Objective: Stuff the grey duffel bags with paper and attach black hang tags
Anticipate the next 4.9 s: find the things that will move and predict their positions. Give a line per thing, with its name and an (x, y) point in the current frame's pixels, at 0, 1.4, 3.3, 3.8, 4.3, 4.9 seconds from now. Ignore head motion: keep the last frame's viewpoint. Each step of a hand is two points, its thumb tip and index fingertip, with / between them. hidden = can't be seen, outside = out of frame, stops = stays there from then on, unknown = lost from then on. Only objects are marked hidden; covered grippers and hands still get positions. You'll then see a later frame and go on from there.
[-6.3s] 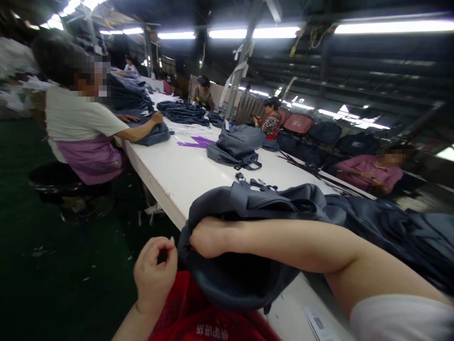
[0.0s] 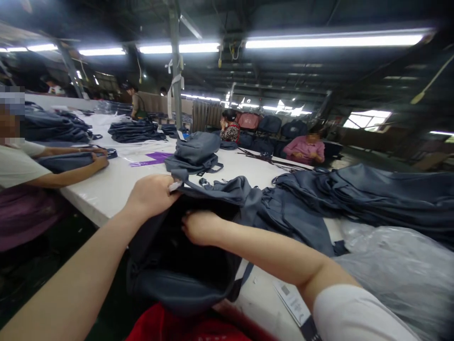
grey duffel bag: (188, 251) (189, 232) (191, 221) (192, 226) stops
black and white hang tags: (299, 313) (299, 313) (299, 313) (312, 325) (306, 293) (263, 274)
crumpled white paper: (175, 187) (202, 172) hidden hidden (210, 306) (235, 289)
left hand: (181, 191)/(172, 191) (209, 175)/(196, 175) unknown

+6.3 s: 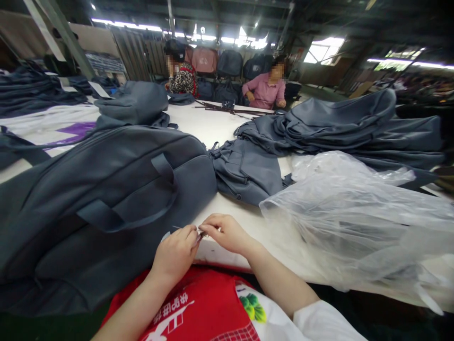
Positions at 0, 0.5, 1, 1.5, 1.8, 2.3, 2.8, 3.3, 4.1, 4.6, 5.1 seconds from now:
grey duffel bag: (112, 208) (112, 208) (112, 208) (112, 208) (112, 208) (112, 208) (101, 220) (70, 236) (105, 226) (109, 222) (109, 219)
black and white hang tags: (199, 235) (198, 233) (193, 243) (175, 261) (110, 288) (82, 298) (53, 308) (22, 272) (102, 235) (104, 229) (110, 220)
crumpled white paper: (167, 237) (189, 241) (174, 238) (169, 242) (116, 266) (61, 320) (28, 307) (39, 281) (54, 244) (61, 235) (62, 232)
left hand: (197, 238)/(197, 235) (199, 239)/(194, 232) (186, 233)/(183, 242) (172, 239)/(179, 231) (116, 259)/(125, 256) (68, 301)/(79, 293) (20, 281)/(47, 262) (71, 227)/(85, 215) (31, 217)/(70, 226) (57, 203)/(84, 201) (52, 203)/(72, 202)
right hand: (204, 226)/(202, 232) (199, 232)/(202, 234) (198, 231)/(202, 231) (182, 245)/(184, 249) (134, 261)/(146, 259) (54, 263)/(60, 246) (102, 209)/(101, 192) (10, 192)/(14, 204) (100, 205)/(87, 214) (95, 228)/(122, 231) (95, 281)/(70, 247)

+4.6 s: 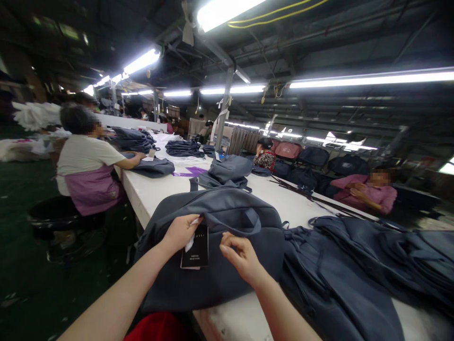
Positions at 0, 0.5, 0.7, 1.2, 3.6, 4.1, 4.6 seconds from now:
grey duffel bag: (211, 246) (212, 244) (210, 243) (209, 246) hidden (195, 184) (195, 184)
grey duffel bag: (337, 284) (337, 284) (337, 284) (337, 284) (319, 276) (346, 261) (262, 267)
black and white hang tags: (196, 247) (199, 243) (210, 242) (205, 261) hidden (200, 170) (200, 170)
crumpled white paper: (190, 237) (190, 235) (196, 241) (196, 245) hidden hidden (214, 233)
left hand: (202, 218)/(205, 223) (199, 216)/(200, 219) (204, 218)/(206, 222) (199, 230)/(205, 225) unknown
right hand: (221, 248)/(226, 260) (201, 286)/(199, 249) (189, 316)/(188, 267) (211, 248)/(210, 248) (313, 291)/(324, 273) (381, 268)/(380, 274) (251, 282)/(252, 283)

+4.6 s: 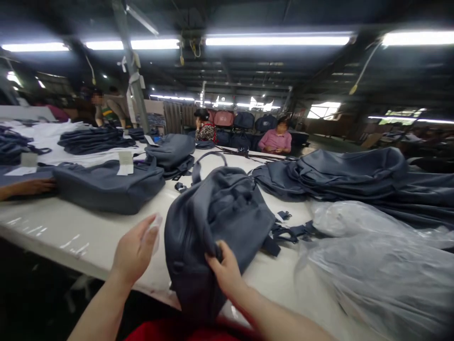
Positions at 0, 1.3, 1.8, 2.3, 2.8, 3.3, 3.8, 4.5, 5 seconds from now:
grey duffel bag: (216, 232) (213, 235) (201, 234) (216, 234) (198, 243) (197, 243) (195, 239) (181, 233) (186, 243)
crumpled white paper: (154, 232) hidden hidden (189, 198) (256, 208) (190, 189) (43, 315) (185, 275) (198, 210)
right hand: (206, 253)/(209, 252) (245, 200)/(247, 178) (246, 199)/(244, 191) (252, 210)/(249, 208) (252, 213)/(253, 212) (255, 212)/(253, 212) (248, 216)/(249, 212) (206, 261)/(184, 255) (206, 212)/(205, 216)

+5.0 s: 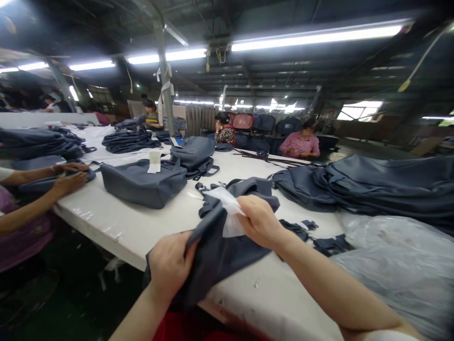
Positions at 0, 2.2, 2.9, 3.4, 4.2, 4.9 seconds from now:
grey duffel bag: (216, 242) hidden (207, 246) (201, 256) (201, 267) (203, 265)
crumpled white paper: (228, 210) (300, 239) (299, 194) (158, 245) hidden hidden
folded grey shoulder strap: hidden (302, 243) (286, 187) (112, 258) (129, 277) (144, 281)
right hand: (237, 213)/(234, 217) (299, 243)/(303, 244) (297, 192)/(301, 192) (163, 238)/(177, 235) (154, 264)/(155, 261) (160, 284)/(164, 276)

